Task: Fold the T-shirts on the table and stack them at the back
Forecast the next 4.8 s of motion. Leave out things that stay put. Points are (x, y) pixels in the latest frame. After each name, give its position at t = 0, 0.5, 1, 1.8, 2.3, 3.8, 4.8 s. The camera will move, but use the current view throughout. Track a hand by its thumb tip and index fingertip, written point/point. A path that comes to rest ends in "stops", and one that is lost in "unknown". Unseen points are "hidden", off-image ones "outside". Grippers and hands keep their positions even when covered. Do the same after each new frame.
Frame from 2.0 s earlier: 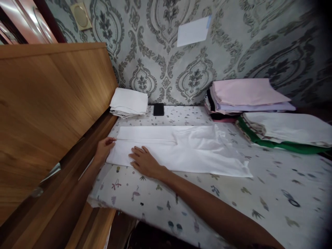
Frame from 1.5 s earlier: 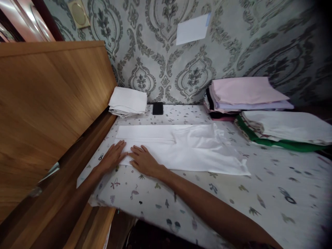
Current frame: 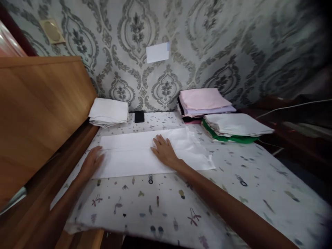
plain white T-shirt: (153, 152) (155, 152) (155, 150) (166, 151) stops
left hand: (103, 155)/(103, 147) (102, 141)/(98, 143) (104, 140)/(102, 140) (142, 135)/(142, 133) (152, 131)/(151, 135) (135, 130)/(135, 132) (133, 129)/(132, 132)
right hand: (152, 147)/(153, 140) (92, 182)/(95, 173) (99, 168)/(97, 168) (141, 156)/(145, 159) (157, 166)/(153, 158) (145, 140)/(147, 134) (145, 140)/(147, 134)

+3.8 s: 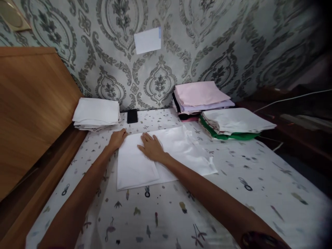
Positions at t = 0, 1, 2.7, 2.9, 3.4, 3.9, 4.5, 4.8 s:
plain white T-shirt: (162, 156) (163, 156) (162, 158) (162, 158) (162, 156) (165, 156) (175, 154) (178, 151)
left hand: (127, 133)/(127, 136) (124, 133)/(123, 136) (105, 212)/(117, 192) (107, 201)/(113, 189) (124, 157)/(119, 161) (138, 145)/(133, 145) (181, 142)/(178, 135) (196, 142)/(190, 134)
right hand: (139, 145)/(141, 137) (139, 145)/(140, 137) (129, 184)/(128, 189) (128, 180)/(125, 183) (134, 151)/(137, 141) (158, 128)/(149, 126) (196, 130)/(172, 127) (208, 130)/(186, 125)

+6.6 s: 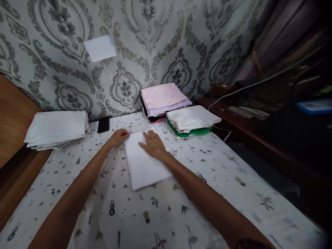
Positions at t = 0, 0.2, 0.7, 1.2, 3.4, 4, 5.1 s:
plain white T-shirt: (147, 160) (147, 159) (147, 157) (146, 156) (164, 114) (165, 96) (163, 97)
left hand: (130, 136)/(128, 137) (130, 134)/(127, 136) (126, 139)/(125, 137) (133, 192)/(133, 188) (141, 113)/(140, 104) (148, 98)/(146, 94) unknown
right hand: (139, 142)/(144, 133) (138, 143)/(143, 133) (138, 144)/(142, 134) (127, 156)/(127, 146) (181, 97)/(177, 92) (180, 88)/(181, 87) (158, 90)/(161, 85)

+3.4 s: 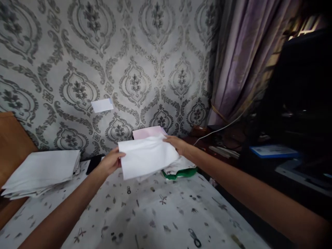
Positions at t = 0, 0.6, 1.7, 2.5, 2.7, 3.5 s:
plain white T-shirt: (147, 156) (152, 137) (151, 138) stops
white FILA T-shirt: (44, 169) (44, 169) (44, 169) (47, 165) (47, 167) outside
left hand: (127, 155)/(127, 146) (138, 139)/(136, 135) unknown
right hand: (161, 141)/(158, 137) (164, 131)/(165, 130) (146, 132)/(148, 128) (141, 161)/(139, 158) (134, 173)/(133, 169) outside/(104, 222)

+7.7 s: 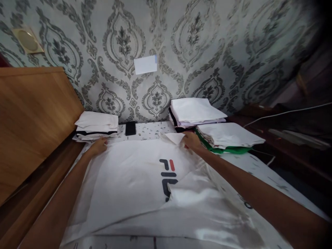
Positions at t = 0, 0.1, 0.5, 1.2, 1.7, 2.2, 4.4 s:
white FILA T-shirt: (153, 187) (153, 186) (146, 178) (147, 181) (147, 182) (150, 177) (146, 175)
left hand: (105, 147)/(107, 145) (103, 147)/(104, 146) (87, 141)/(84, 140) (167, 144)/(170, 141) (166, 134)/(166, 128) (96, 149)/(96, 147) (81, 151)/(81, 154)
right hand: (183, 138)/(179, 136) (183, 135)/(179, 133) (179, 125)/(176, 125) (180, 151)/(176, 146) (181, 152)/(178, 146) (180, 153)/(176, 147) (176, 142)/(174, 139)

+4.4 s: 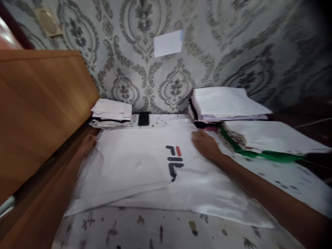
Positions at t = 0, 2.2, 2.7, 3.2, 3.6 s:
white FILA T-shirt: (156, 168) (153, 183) (150, 202) (153, 208) (147, 197)
left hand: (94, 138)/(95, 140) (77, 238)/(85, 234) (39, 248)/(51, 244) unknown

